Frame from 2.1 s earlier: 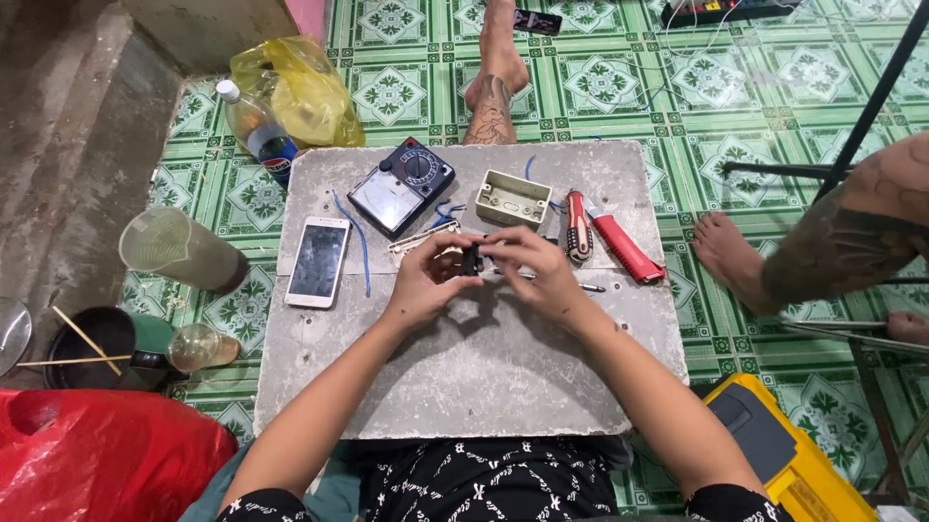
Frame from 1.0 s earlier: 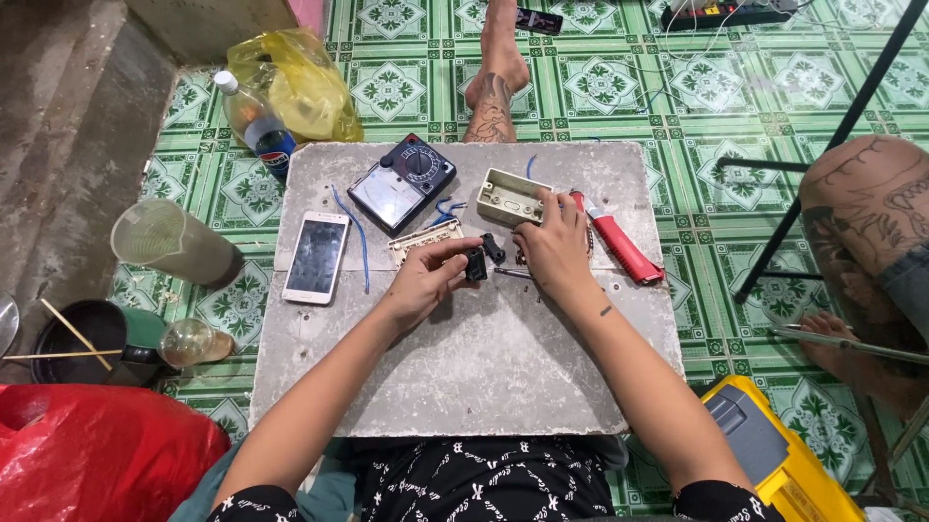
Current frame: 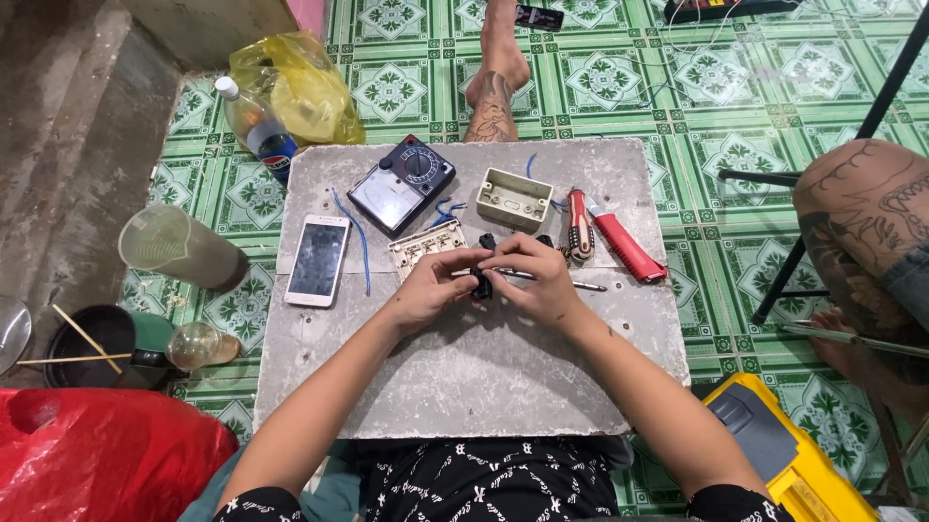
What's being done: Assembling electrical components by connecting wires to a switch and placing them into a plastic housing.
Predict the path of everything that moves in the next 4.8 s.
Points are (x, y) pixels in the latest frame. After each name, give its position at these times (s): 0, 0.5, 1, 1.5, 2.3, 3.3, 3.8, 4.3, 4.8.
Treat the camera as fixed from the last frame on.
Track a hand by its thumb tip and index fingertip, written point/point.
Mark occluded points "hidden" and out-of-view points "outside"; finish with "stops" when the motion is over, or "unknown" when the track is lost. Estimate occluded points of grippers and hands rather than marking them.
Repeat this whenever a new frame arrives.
thin metal screwdriver: (552, 280) (552, 280) (527, 279) (507, 269) stops
left hand: (479, 278)/(489, 248) (468, 267)/(477, 242) (465, 264)/(475, 244) (472, 269)/(481, 252) (476, 276)/(486, 258) stops
right hand: (486, 270)/(483, 268) (536, 268)/(533, 261) (541, 281)/(546, 271) (528, 262)/(526, 257) (523, 257)/(523, 260) (527, 262)/(530, 261) stops

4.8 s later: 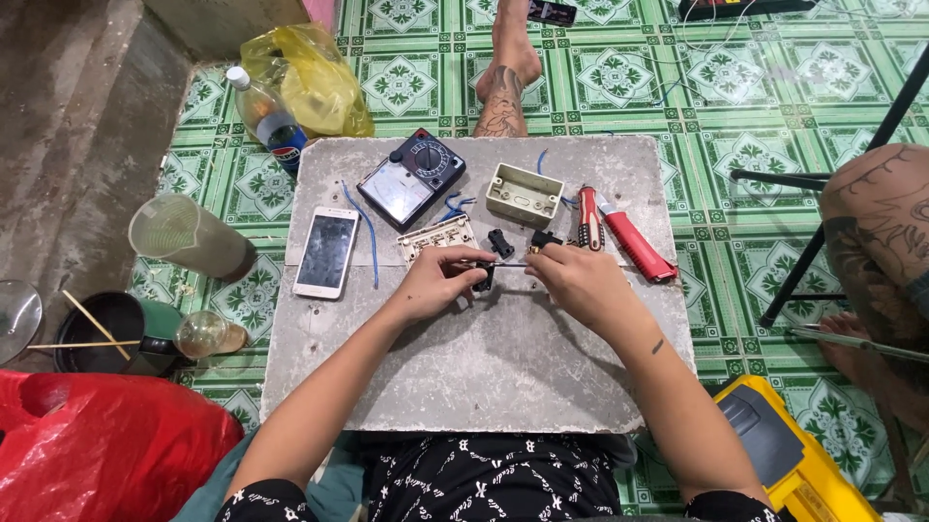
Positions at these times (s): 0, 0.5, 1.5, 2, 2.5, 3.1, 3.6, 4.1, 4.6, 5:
black switch module: (483, 277) (482, 276) (480, 264) (490, 270) (486, 265) (479, 259) stops
thin metal screwdriver: (520, 265) (520, 266) (521, 291) (507, 294) (516, 270) stops
left hand: (480, 277)/(490, 259) (481, 275)/(489, 258) (476, 262)/(483, 238) (486, 272)/(493, 245) (483, 267)/(488, 242) (475, 256)/(481, 236) stops
right hand: (533, 265)/(536, 263) (531, 265)/(535, 261) (522, 294)/(511, 285) (510, 290)/(502, 285) (522, 279)/(514, 266) (529, 268)/(525, 264) (528, 269)/(524, 265) (525, 281)/(525, 262) (532, 275)/(538, 272) (531, 269)/(539, 271)

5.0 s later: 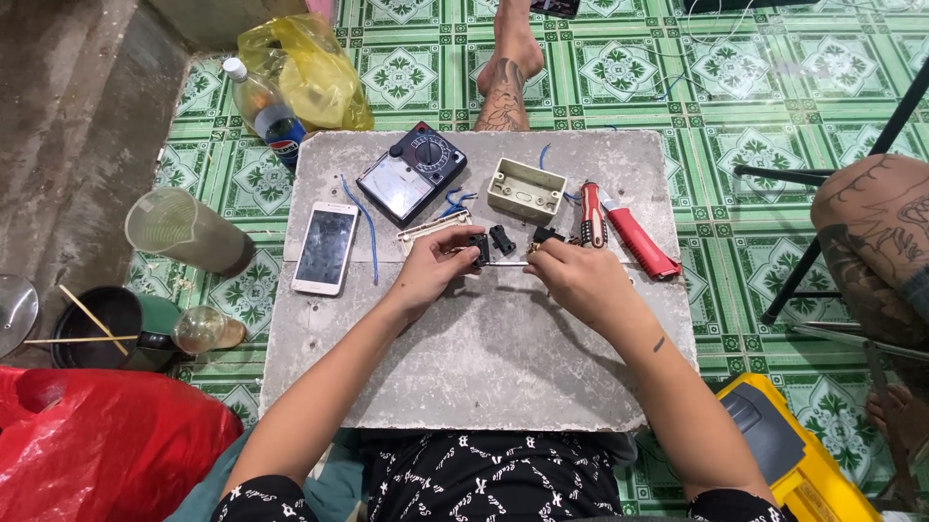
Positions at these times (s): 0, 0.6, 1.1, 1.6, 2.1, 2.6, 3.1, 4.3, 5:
black switch module: (479, 249) (479, 247) (471, 245) (437, 228) (483, 263) (485, 264) (484, 263) (478, 266) (469, 269)
thin metal screwdriver: (517, 264) (518, 265) (515, 266) (498, 288) (491, 291) (483, 294) stops
cream switch faceplate: (433, 226) (433, 226) (433, 226) (433, 226) (433, 226) (444, 247) (475, 265) (478, 270) (487, 268)
left hand: (476, 250)/(480, 227) (476, 250)/(480, 225) (470, 250)/(472, 223) (441, 232)/(446, 209) (492, 277)/(485, 226) (427, 255)/(430, 239) (453, 285)/(466, 237) (467, 293)/(478, 244) (462, 290)/(472, 246)
right hand: (532, 261)/(540, 264) (530, 264)/(541, 264) (529, 270)/(531, 256) (506, 290)/(515, 282) (486, 286)/(486, 259) (488, 280)/(497, 265) (488, 283)/(497, 268) (490, 283)/(493, 273) (515, 277)/(516, 268)

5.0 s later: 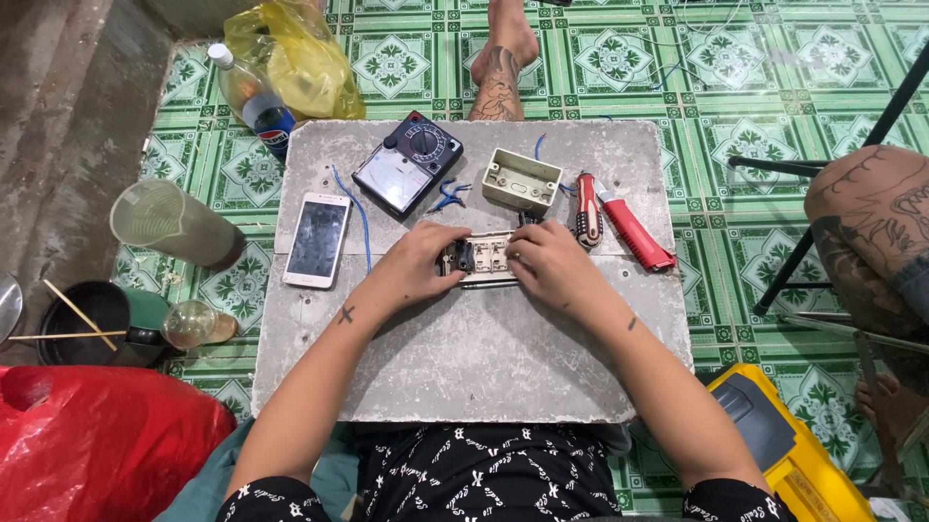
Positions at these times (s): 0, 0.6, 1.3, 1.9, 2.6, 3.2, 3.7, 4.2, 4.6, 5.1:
black switch module: (463, 257) (442, 252) (437, 260) (437, 261) (449, 277) (457, 273) stops
thin metal screwdriver: (498, 284) (498, 284) (518, 283) (524, 277) (519, 292) stops
cream switch faceplate: (482, 257) (462, 252) (458, 261) (458, 263) (466, 278) stops
left hand: (456, 278)/(466, 233) (437, 271)/(444, 228) (430, 279)/(440, 240) (430, 282)/(441, 244) (445, 297)/(452, 257) (456, 302)/(457, 252) (459, 259)/(453, 242) (450, 245)/(450, 235) (446, 241)/(454, 234) (456, 251)/(465, 247)
right hand: (510, 264)/(511, 256) (544, 255)/(541, 241) (525, 293)/(521, 280) (543, 276)/(545, 268) (502, 239)/(500, 225) (474, 226)/(484, 227) (485, 233)/(487, 224) (477, 234)/(483, 224) (460, 232)/(461, 231) (471, 246)/(468, 246)

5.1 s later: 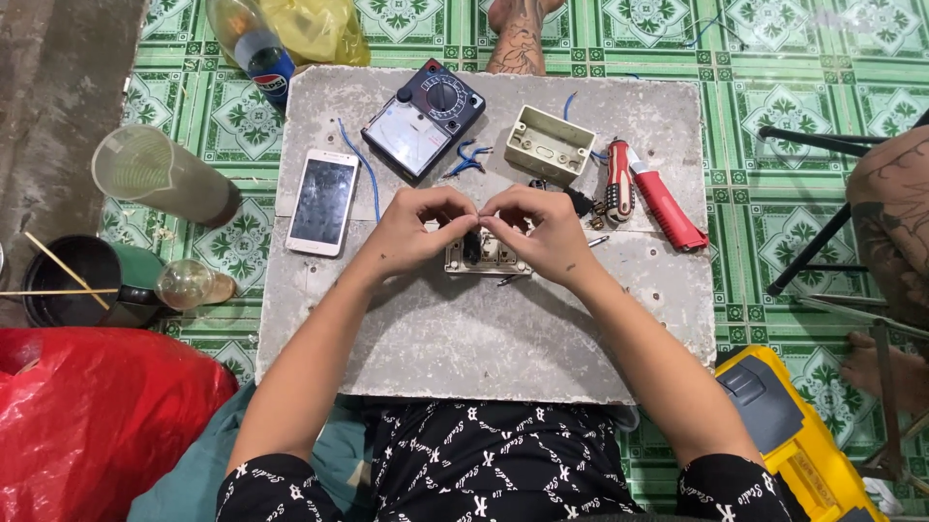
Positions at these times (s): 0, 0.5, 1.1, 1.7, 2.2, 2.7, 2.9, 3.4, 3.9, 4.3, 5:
left hand: (470, 221)/(479, 218) (437, 232)/(447, 221) (423, 248)/(434, 243) (420, 252)/(423, 255) (441, 238)/(433, 238) (471, 241)/(471, 240) (471, 240)/(471, 240) (475, 241)/(479, 240) (472, 234)/(475, 233) (469, 278)/(480, 211) (463, 276)/(486, 213)
right hand: (487, 217)/(484, 218) (491, 256)/(491, 252) (487, 262)/(487, 256) (487, 256)/(486, 251) (493, 232)/(485, 225) (483, 231)/(476, 228) (484, 230)/(480, 232) (487, 232)/(484, 232) (494, 224)/(494, 226) (510, 250)/(510, 245) (508, 277)/(505, 276)

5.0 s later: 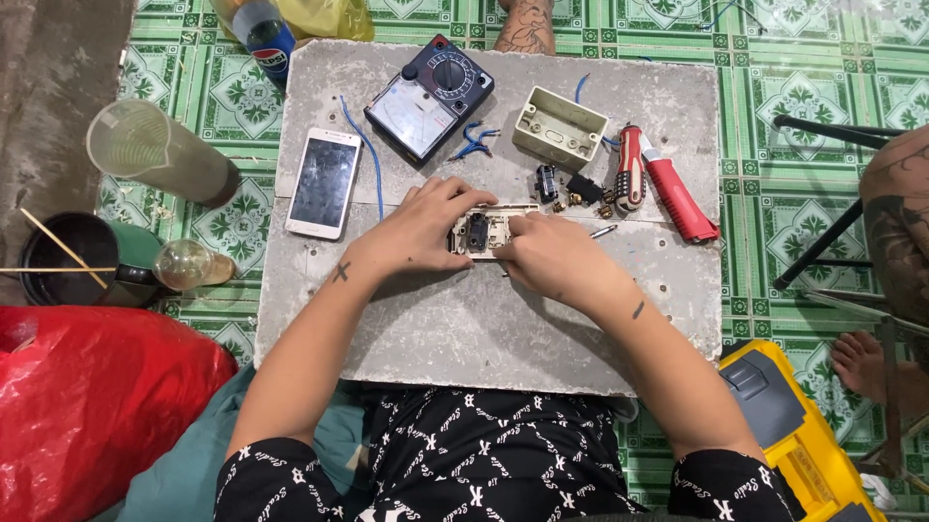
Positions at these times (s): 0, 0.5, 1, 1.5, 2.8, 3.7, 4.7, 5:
black switch module: (476, 232) (476, 230) (477, 210) hidden (462, 256) stops
cream switch faceplate: (492, 233) (494, 231) (496, 208) (503, 188) (483, 264) (490, 267) (482, 268) (482, 268)
left hand: (467, 264)/(492, 199) (465, 264)/(489, 200) (452, 232)/(491, 182) (481, 209)/(492, 196) (453, 285)/(466, 237) (455, 283)/(461, 243) (461, 188)/(450, 200) (453, 192)/(457, 193)
right hand: (513, 265)/(510, 264) (526, 251)/(522, 247) (521, 216)/(514, 172) (536, 194)/(524, 177) (511, 207)/(519, 202) (491, 207)/(498, 209) (475, 198)/(488, 205) (483, 198)/(493, 198)

